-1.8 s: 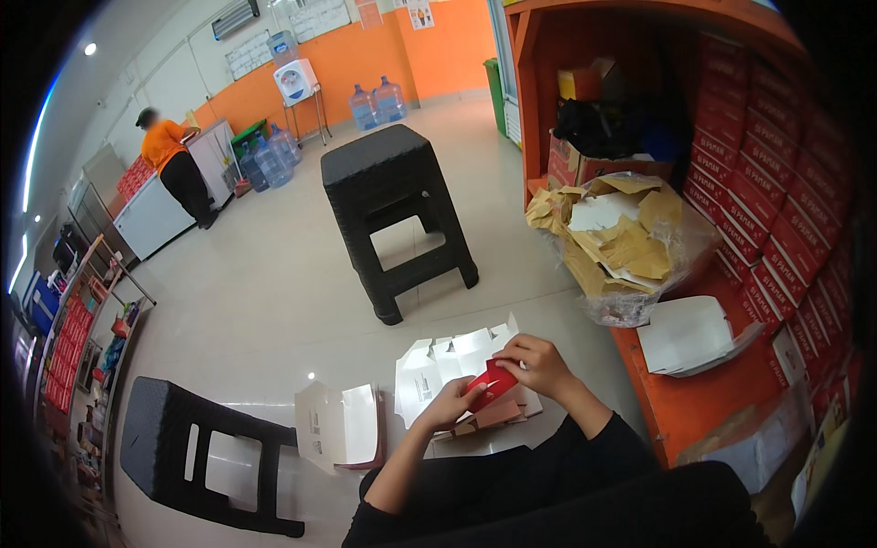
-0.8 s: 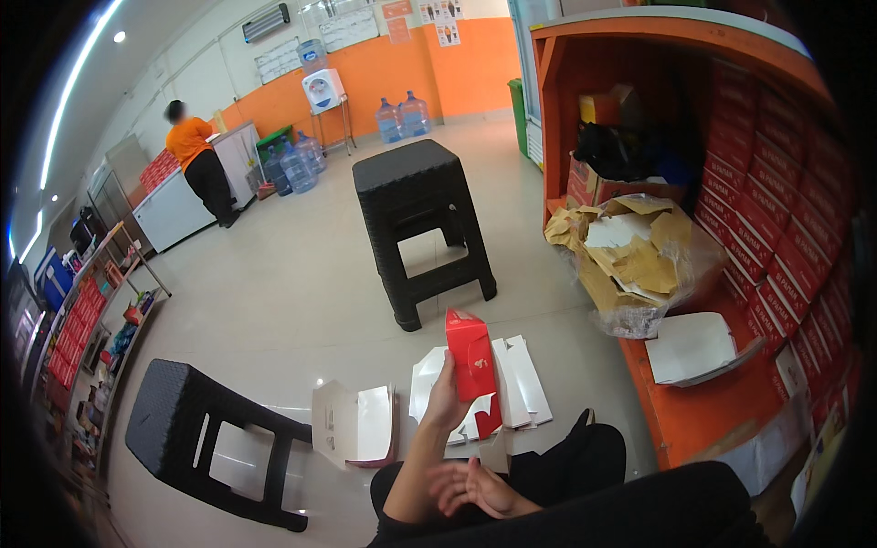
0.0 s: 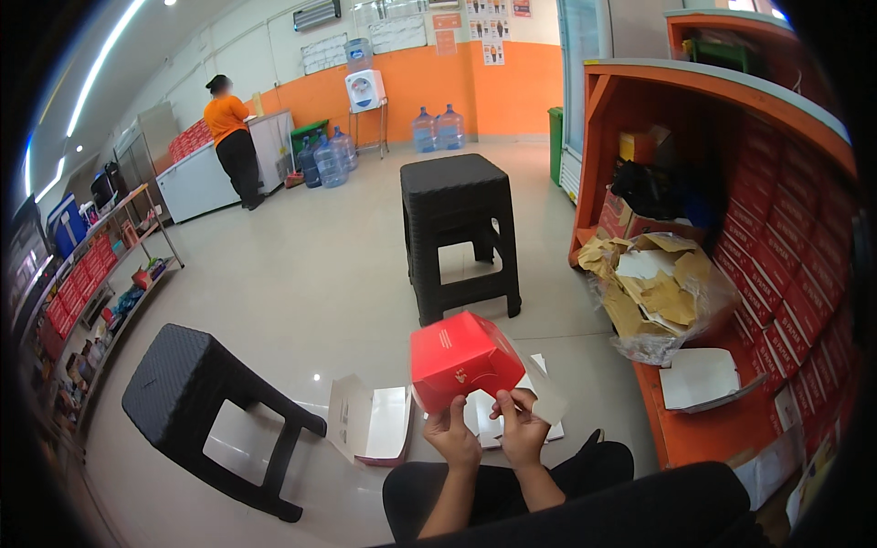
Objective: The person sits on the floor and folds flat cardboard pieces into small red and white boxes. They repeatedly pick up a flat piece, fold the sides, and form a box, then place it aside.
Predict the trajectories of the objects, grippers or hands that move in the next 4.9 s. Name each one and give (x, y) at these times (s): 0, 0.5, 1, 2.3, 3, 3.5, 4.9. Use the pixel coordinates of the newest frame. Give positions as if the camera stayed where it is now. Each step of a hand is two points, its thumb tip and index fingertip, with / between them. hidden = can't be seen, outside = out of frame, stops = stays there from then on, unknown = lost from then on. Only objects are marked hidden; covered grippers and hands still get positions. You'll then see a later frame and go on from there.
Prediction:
red and white cardboard box: (466, 360) (418, 375) (400, 381) (384, 419) (377, 422) stops
red and white cardboard box: (486, 418) (486, 418) (486, 418) (486, 418) (486, 418) (513, 375) (573, 386)
left hand: (457, 398)/(452, 389) (426, 409)/(419, 401) (422, 411)/(412, 404) (354, 472)/(385, 460) (508, 426)/(497, 398) (514, 448)/(511, 438) (529, 414)/(530, 419)
right hand: (500, 395)/(503, 394) (470, 405)/(478, 406) (445, 404)/(452, 404) (373, 460)/(372, 455) (558, 443)/(539, 423) (551, 435)/(533, 423) (558, 392)/(561, 387)

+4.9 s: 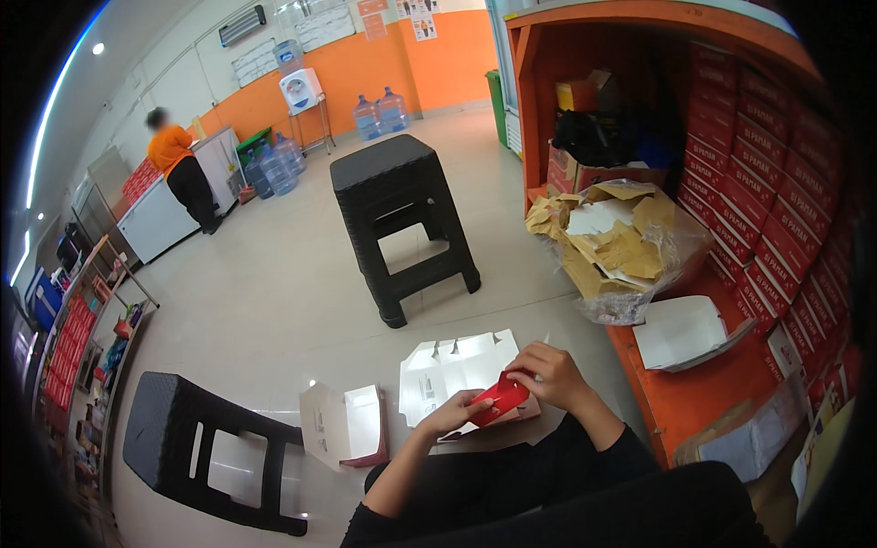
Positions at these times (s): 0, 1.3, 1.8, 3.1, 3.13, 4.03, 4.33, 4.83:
red and white cardboard box: (480, 395) (449, 350) (414, 366) (365, 430) (361, 430) (350, 429) stops
red and white cardboard box: (452, 363) (452, 363) (452, 363) (452, 363) (452, 363) (465, 370) (465, 367) (472, 374)
left hand: (493, 398)/(498, 401) (414, 385)/(409, 372) (423, 410)/(418, 403) (345, 490)/(375, 477) (344, 489)/(372, 480) (494, 427)/(492, 413) (485, 405)/(481, 403) (485, 386)/(480, 386)
right hand: (514, 374)/(515, 369) (506, 385)/(507, 383) (445, 400)/(448, 400) (365, 463)/(365, 460) (374, 457)/(373, 451) (534, 410)/(522, 399) (520, 381)/(519, 375) (526, 366)/(525, 365)

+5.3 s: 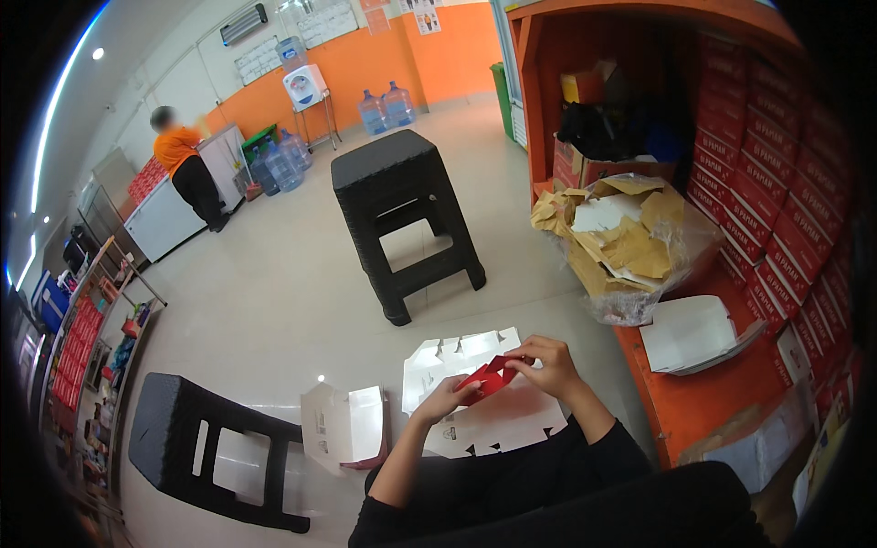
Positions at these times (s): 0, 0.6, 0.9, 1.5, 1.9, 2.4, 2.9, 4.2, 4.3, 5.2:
red and white cardboard box: (466, 375) (437, 357) (434, 368) (417, 362) (404, 388) (375, 394) (346, 399) (333, 397) (331, 397) (358, 424)
left hand: (479, 384)/(482, 386) (484, 404)/(477, 381) (400, 362)/(433, 348) (376, 415)/(363, 403) (375, 430)/(368, 421) (367, 437)/(375, 427) (339, 452)/(317, 449) (341, 443)/(312, 440) (346, 446)/(322, 438) (382, 470)/(377, 473)
right hand: (514, 363)/(512, 356) (491, 398)/(484, 395) (444, 496)/(437, 486) (437, 403)/(450, 401) (395, 421)/(408, 420) (350, 410)/(354, 405) (329, 415)/(330, 412) (366, 446)/(353, 442) (363, 447)/(355, 444) (373, 462)/(372, 460)

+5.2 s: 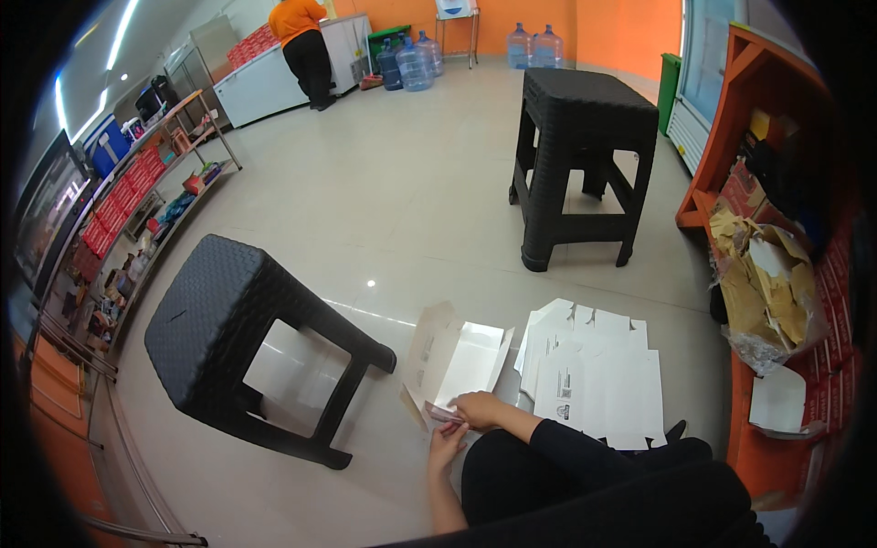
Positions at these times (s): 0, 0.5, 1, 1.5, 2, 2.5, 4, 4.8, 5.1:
red and white cardboard box: (598, 397) (597, 391) (576, 382) (592, 366) (629, 351) (645, 337) (603, 363) (474, 328) (463, 364)
left hand: (465, 426)/(451, 425) (487, 423)/(477, 423) (582, 443)/(592, 424) (621, 397)/(614, 397) (653, 397)/(652, 397) (674, 406)/(670, 382) (581, 426)/(562, 409) (430, 421)/(450, 409) (428, 413)/(458, 405)
right hand: (457, 413)/(454, 409) (577, 411)/(572, 385) (639, 439)/(629, 407) (664, 380)/(665, 378) (683, 388)/(692, 387) (701, 395)/(711, 391) (621, 415)/(649, 394) (452, 373)/(449, 366) (448, 409)/(446, 403)

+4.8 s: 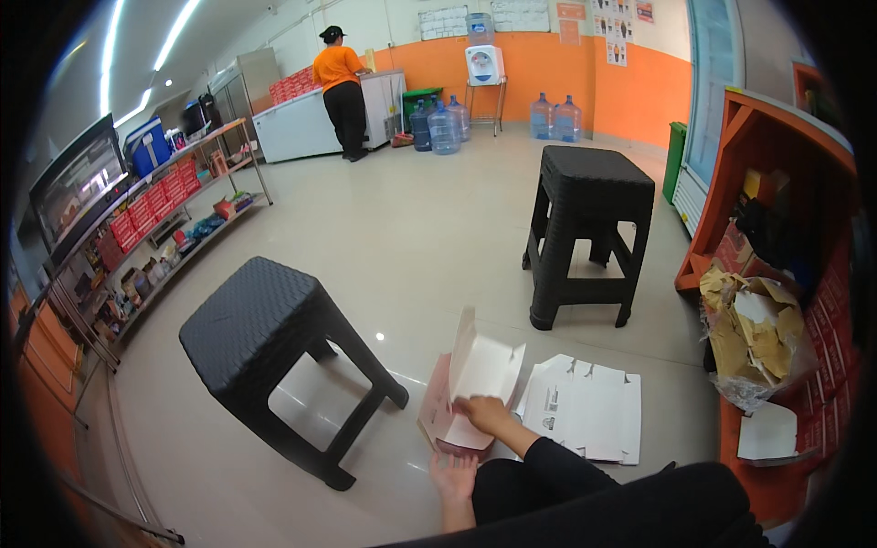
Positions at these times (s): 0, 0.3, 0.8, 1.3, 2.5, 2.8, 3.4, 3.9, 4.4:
red and white cardboard box: (484, 373) (470, 405) stops
red and white cardboard box: (584, 408) (584, 408) (584, 408) (584, 409) (607, 413) (630, 392) (627, 387) (633, 356) (589, 340)
left hand: (436, 452)/(455, 444) (434, 448)/(462, 444) (562, 445)/(542, 422) (576, 464)/(575, 449) (605, 412)/(598, 418) (619, 416)/(613, 420) (615, 364)/(631, 367) (600, 388)/(599, 382) (552, 396)/(547, 386)
right hand: (461, 411)/(458, 406) (453, 445)/(451, 442) (617, 477)/(616, 440) (615, 464)/(607, 435) (647, 401)/(650, 395) (653, 404)/(655, 398) (627, 471)/(596, 467) (660, 397)/(660, 395) (611, 389)/(619, 385)

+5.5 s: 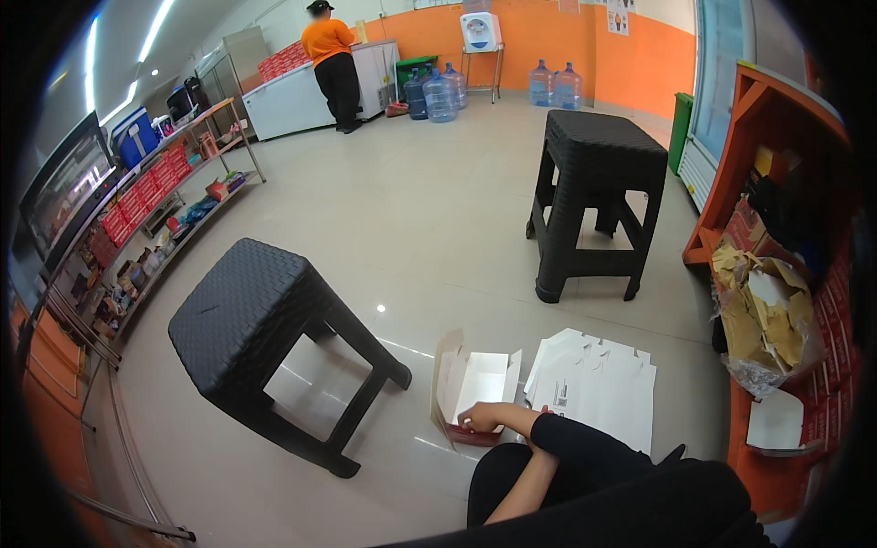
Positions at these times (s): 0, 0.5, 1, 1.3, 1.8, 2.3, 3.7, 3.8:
red and white cardboard box: (596, 397) (595, 396) (596, 395) (600, 388) (644, 396) (654, 381) (676, 389) (671, 391)
left hand: (523, 421)/(543, 406) (601, 449)/(599, 429) (597, 449)/(597, 432) (610, 435)/(607, 431) (641, 400)/(629, 404) (655, 411)/(652, 393) (627, 406)/(624, 390) (622, 407)/(621, 391)
right hand: (467, 432)/(460, 429) (584, 386)/(584, 373) (632, 467)/(616, 425) (629, 442)/(623, 415) (681, 392)/(683, 388) (677, 402)/(678, 398) (645, 404)/(651, 405) (640, 403)/(645, 405)

